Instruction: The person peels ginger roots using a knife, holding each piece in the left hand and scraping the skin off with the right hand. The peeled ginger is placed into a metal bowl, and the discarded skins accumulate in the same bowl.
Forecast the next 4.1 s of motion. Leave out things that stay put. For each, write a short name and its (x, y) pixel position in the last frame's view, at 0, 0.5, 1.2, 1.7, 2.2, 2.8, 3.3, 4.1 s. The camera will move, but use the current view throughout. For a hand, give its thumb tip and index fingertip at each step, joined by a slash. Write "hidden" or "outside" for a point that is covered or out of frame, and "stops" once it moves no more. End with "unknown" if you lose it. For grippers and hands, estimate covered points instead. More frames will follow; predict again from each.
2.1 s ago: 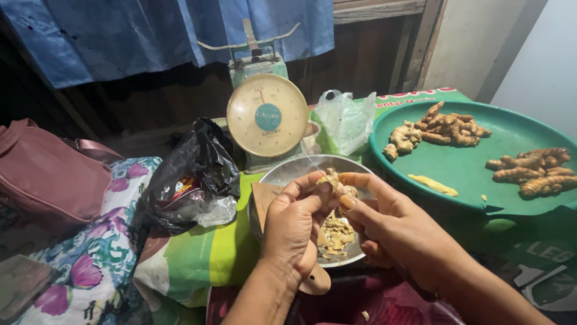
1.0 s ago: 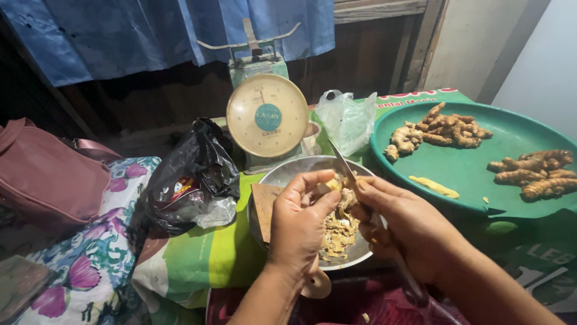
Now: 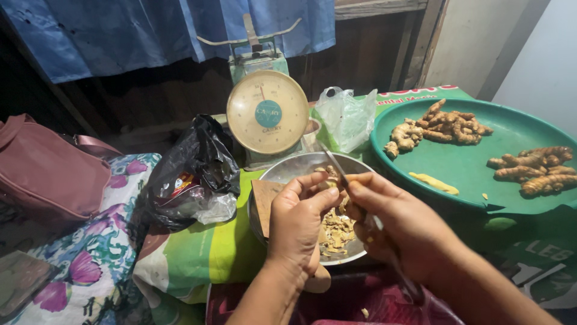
kitchen knife: (368, 215) (373, 212) (348, 197) (376, 223) (335, 195) (340, 196) (336, 199) (377, 217)
left hand: (333, 190)/(328, 177) (314, 182)/(320, 179) (323, 185)/(327, 178) (318, 181)/(325, 172) (310, 180)/(317, 175) (315, 190)/(320, 180) stops
right hand: (354, 182)/(342, 190) (362, 183)/(358, 196) (338, 197)/(333, 180) (361, 188)/(344, 172) (347, 209)/(331, 183) (347, 204)/(338, 191) (335, 201)/(328, 191) (366, 184)/(354, 199)

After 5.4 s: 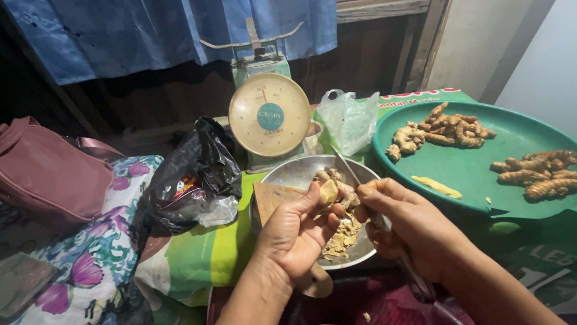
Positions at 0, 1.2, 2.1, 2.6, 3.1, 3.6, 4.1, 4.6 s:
kitchen knife: (380, 218) (342, 196) (368, 205) (371, 210) (387, 211) (419, 200) (456, 174) (440, 167)
small ginger piece: (328, 192) (327, 189) (322, 192) (347, 214) (362, 203) (389, 192) (441, 179) (431, 178)
left hand: (315, 186)/(325, 186) (321, 187)/(325, 181) (308, 188)/(316, 191) (323, 200)/(329, 206) (335, 206)/(339, 208) (378, 200)/(376, 193) (370, 211)/(373, 204) (344, 215)/(349, 206)
right hand: (366, 186)/(362, 198) (340, 200)/(333, 194) (339, 209)/(340, 192) (342, 221)/(343, 209) (362, 212)/(363, 208) (394, 199)/(393, 198) (454, 190)/(452, 181) (441, 179)/(430, 167)

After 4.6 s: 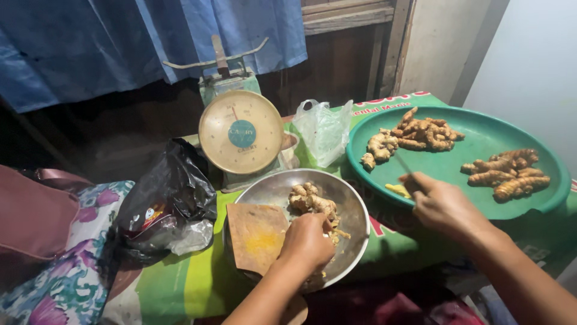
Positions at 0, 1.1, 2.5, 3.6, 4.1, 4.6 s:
kitchen knife: (415, 181) (364, 245) (320, 228) (360, 251) (360, 232) (316, 236)
small ginger knob: (326, 226) (321, 220) (304, 217) (300, 222) (302, 221) (300, 215)
left hand: (322, 236)/(327, 226) (318, 211)/(320, 205) (306, 222)/(302, 208) (296, 228)/(297, 214) (292, 227)/(297, 213) (291, 231)/(293, 210)
right hand: (416, 193)/(405, 180) (355, 219)/(342, 228) (316, 231)/(310, 222) (332, 220)/(334, 231) (359, 206)/(343, 230) (319, 243)/(307, 227)

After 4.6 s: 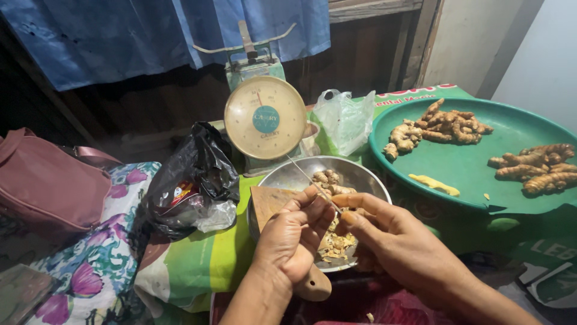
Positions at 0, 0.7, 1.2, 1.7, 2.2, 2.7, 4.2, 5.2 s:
kitchen knife: (341, 213) (344, 209) (340, 203) (344, 208) (345, 216) (348, 219) (343, 223) (312, 208)
small ginger knob: (323, 196) (319, 183) (323, 186) (328, 196) (333, 209) (336, 212) (320, 201) (283, 187)
left hand: (314, 210)/(316, 191) (322, 203)/(319, 186) (320, 199)/(320, 181) (324, 199)/(324, 186) (326, 213)/(328, 200) (329, 216)/(331, 203) (318, 208)/(319, 196) (279, 187)/(282, 175)
right hand: (344, 218)/(332, 205) (346, 215)/(334, 200) (347, 218)/(332, 196) (347, 223)/(333, 198) (346, 218)/(339, 217) (355, 223)/(345, 221) (338, 212)/(335, 204) (304, 186)/(292, 201)

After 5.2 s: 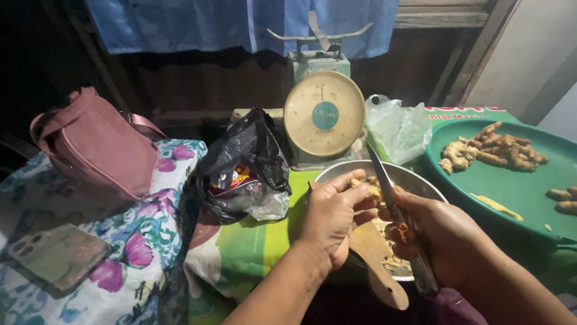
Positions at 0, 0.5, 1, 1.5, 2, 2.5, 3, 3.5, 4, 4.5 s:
kitchen knife: (402, 217) (398, 216) (419, 224) (432, 223) (434, 211) (435, 211) (460, 225) (464, 236) (455, 226) (455, 226)
small ginger knob: (367, 188) (364, 185) (385, 187) (403, 188) (412, 191) (413, 187) (427, 186) (425, 189) (425, 202) (421, 200)
left hand: (365, 189)/(365, 175) (370, 190)/(359, 177) (389, 193)/(380, 177) (400, 197)/(395, 177) (408, 200)/(404, 184) (411, 194)/(408, 182) (424, 192)/(423, 181) (420, 191)/(422, 181) (423, 200)/(423, 187) (416, 201)/(414, 187)
right hand: (395, 191)/(377, 205) (397, 189)/(381, 194) (418, 204)/(404, 212) (435, 221)/(418, 200) (441, 212)/(422, 202) (438, 212)/(420, 193) (453, 211)/(433, 194) (455, 224)/(428, 188) (447, 202)/(429, 192) (449, 198)/(426, 206)

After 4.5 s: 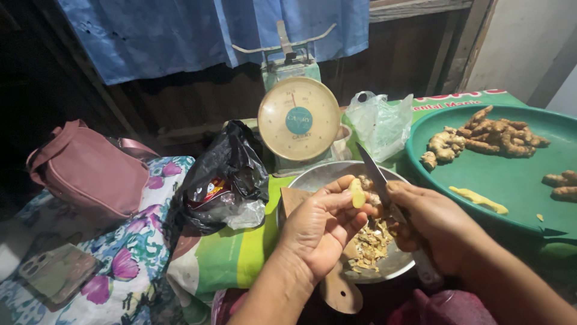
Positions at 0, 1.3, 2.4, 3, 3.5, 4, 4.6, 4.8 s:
kitchen knife: (397, 215) (365, 209) (370, 202) (375, 201) (401, 223) (363, 203) (370, 201) (374, 208)
small ginger knob: (357, 192) (346, 188) (355, 196) (362, 201) (354, 190) (344, 185) stops
left hand: (350, 193)/(352, 180) (343, 202)/(341, 180) (348, 195)/(348, 184) (353, 196)/(357, 186) (349, 191)/(349, 183) (339, 192)/(337, 175) (346, 193)/(343, 180) (343, 194)/(343, 178)
right hand: (388, 188)/(372, 199) (371, 216)/(360, 195) (372, 210)/(364, 193) (376, 204)/(367, 193) (390, 192)/(372, 187) (371, 215)/(357, 193) (374, 209)/(361, 191) (376, 211)/(359, 191)

